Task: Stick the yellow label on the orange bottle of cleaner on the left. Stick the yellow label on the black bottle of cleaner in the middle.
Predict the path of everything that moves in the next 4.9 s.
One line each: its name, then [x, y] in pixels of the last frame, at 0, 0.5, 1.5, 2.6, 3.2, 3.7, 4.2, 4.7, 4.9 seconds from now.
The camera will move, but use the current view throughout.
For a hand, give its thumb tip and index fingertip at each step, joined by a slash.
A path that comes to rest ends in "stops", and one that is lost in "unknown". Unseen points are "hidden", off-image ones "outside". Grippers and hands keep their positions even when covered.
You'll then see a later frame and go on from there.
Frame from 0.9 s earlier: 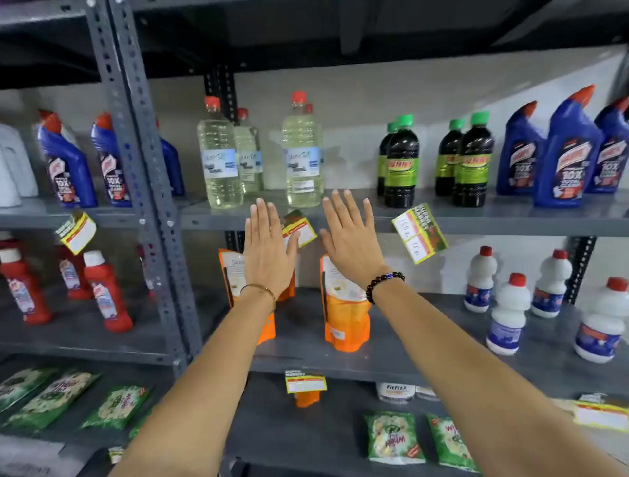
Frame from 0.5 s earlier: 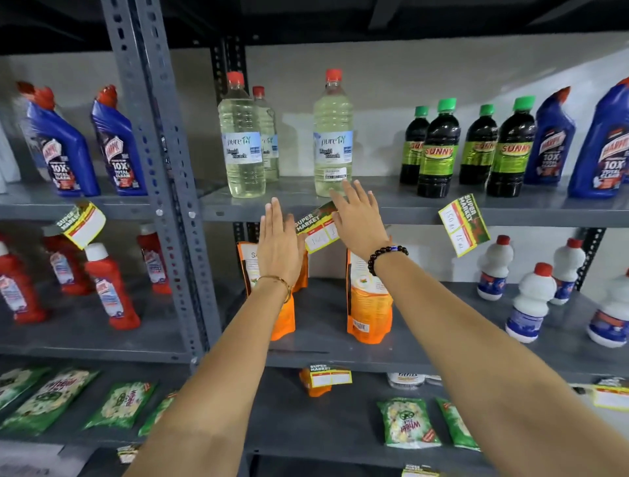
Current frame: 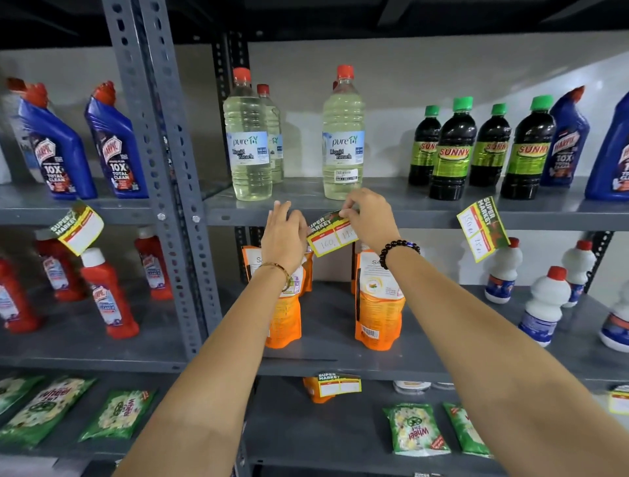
yellow supermarket price label: [331, 234] [296, 241] [296, 230] stops
yellow supermarket price label: [483, 228] [483, 228] [483, 228] [483, 228] [485, 234] [514, 247] [516, 235] stops
left hand: [301, 223]/[301, 230] [271, 225]/[268, 229] [275, 208]/[271, 204] [442, 205]/[443, 181] [493, 200]/[485, 199] [491, 226]/[490, 233] [493, 212]/[490, 216] [497, 211]/[489, 214] [496, 209]/[488, 207]
right hand: [345, 208]/[347, 214] [312, 224]/[313, 228] [303, 208]/[318, 199] [494, 234]/[509, 223] [506, 236]/[503, 239] [542, 232]/[535, 235] [543, 217]/[544, 222] stops

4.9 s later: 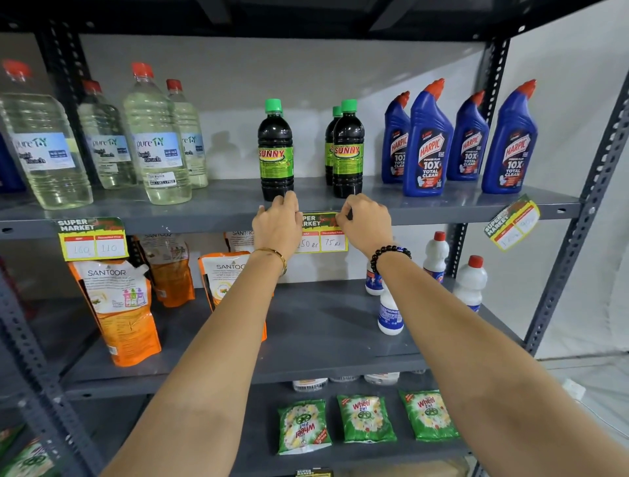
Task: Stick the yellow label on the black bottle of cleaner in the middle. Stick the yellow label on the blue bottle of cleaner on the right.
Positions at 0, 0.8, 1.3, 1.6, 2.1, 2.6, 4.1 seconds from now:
yellow supermarket price label: [512, 222] [512, 222] [512, 222] [495, 226] [493, 227] [474, 233] [474, 227]
left hand: [296, 209]/[292, 208] [311, 213]/[296, 209] [442, 226]/[428, 208] [494, 227]/[476, 222] [487, 220]/[479, 222] [475, 216]/[473, 217] [489, 208]/[467, 197]
right hand: [343, 214]/[346, 217] [327, 212]/[341, 207] [480, 209]/[483, 189] [535, 207]/[526, 185] [528, 206]/[532, 205] [511, 218]/[514, 220] [506, 204]/[513, 195]

